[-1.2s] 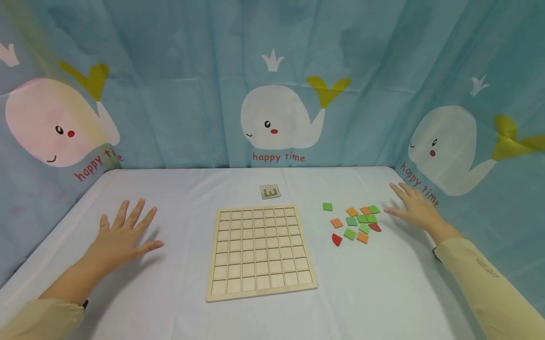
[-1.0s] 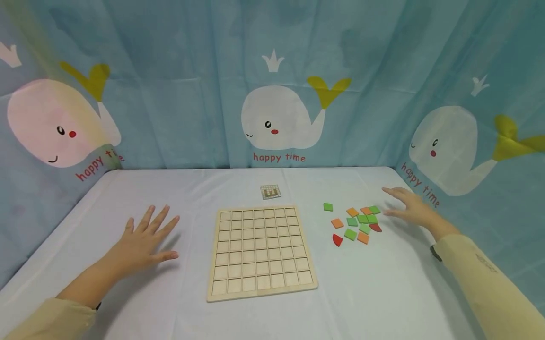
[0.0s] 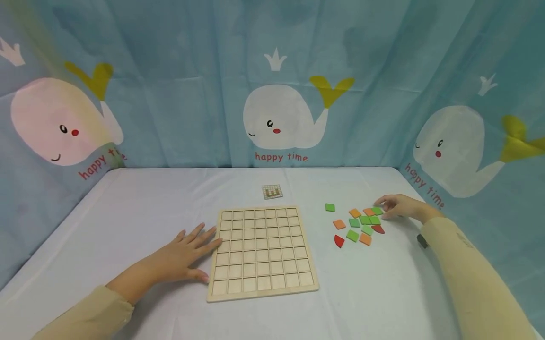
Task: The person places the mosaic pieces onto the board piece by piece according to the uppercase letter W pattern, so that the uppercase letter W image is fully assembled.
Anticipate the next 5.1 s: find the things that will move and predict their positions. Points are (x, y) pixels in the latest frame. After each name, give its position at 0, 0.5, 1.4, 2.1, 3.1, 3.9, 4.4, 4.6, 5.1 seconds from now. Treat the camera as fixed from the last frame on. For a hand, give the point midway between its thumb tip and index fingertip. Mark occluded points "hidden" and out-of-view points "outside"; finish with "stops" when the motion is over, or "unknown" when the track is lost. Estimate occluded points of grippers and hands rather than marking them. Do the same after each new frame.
green square tile: (377, 211) (377, 211) (380, 211) (377, 207) (352, 206) (329, 210) (320, 213) (315, 214) (306, 219)
right hand: (375, 212) (377, 214) (380, 214) (376, 212) (350, 209) (327, 213) (318, 216) (313, 218) (303, 223)

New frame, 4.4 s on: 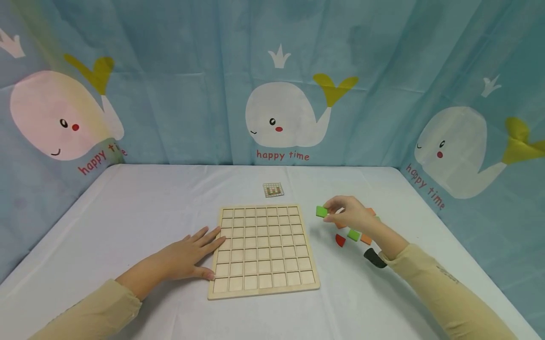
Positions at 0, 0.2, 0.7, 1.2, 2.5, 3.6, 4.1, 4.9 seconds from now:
green square tile: (322, 212) (317, 213) (308, 218) (297, 225) (286, 229) stops
right hand: (320, 215) (315, 217) (305, 222) (294, 228) (282, 233) (293, 217) (321, 200) (358, 197)

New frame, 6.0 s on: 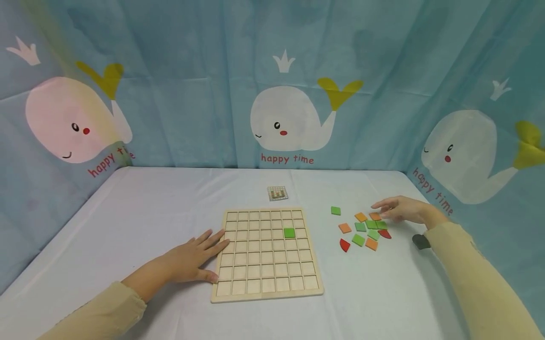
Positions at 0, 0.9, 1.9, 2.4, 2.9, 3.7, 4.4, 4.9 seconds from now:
orange square tile: (375, 216) (375, 216) (374, 215) (374, 213) (374, 209) (364, 207) (348, 208) (336, 212)
right hand: (372, 214) (372, 218) (371, 218) (373, 217) (372, 214) (361, 209) (346, 211) (333, 215)

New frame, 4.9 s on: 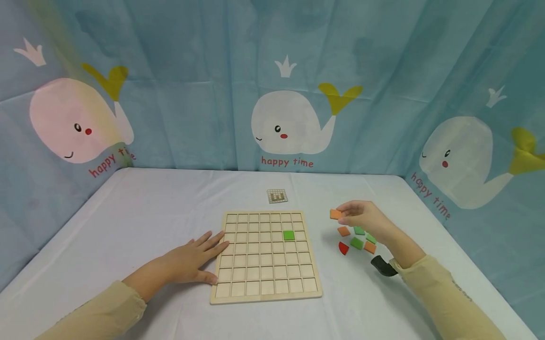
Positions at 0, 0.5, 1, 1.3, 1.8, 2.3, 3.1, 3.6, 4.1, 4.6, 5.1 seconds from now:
orange square tile: (336, 214) (325, 220) (313, 226) (305, 233) (296, 238) (292, 244) stops
right hand: (333, 217) (321, 222) (310, 230) (302, 236) (292, 242) (288, 247) (286, 249) (291, 241) (312, 217) (326, 207) (331, 208)

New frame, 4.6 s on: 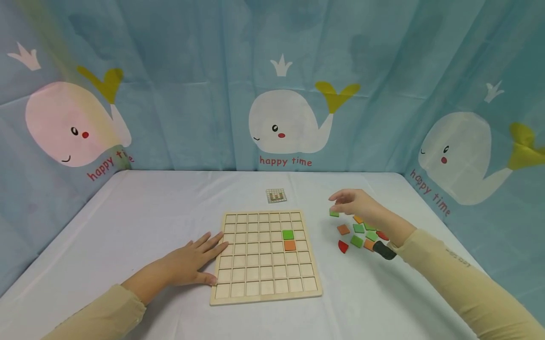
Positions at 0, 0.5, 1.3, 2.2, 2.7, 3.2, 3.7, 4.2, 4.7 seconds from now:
green square tile: (334, 213) (334, 213) (334, 213) (334, 212) (332, 211) (333, 209) (333, 211) (325, 219) (315, 229)
right hand: (325, 206) (330, 207) (331, 214) (331, 216) (331, 215) (331, 213) (331, 215) (322, 223) (313, 235)

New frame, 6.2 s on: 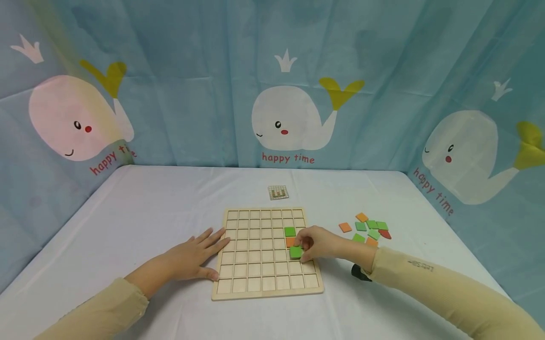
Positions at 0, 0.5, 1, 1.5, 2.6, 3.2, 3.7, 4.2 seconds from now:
right hand: (294, 257) (292, 259) (292, 256) (311, 237) (340, 246) (339, 247) (342, 248) (344, 245)

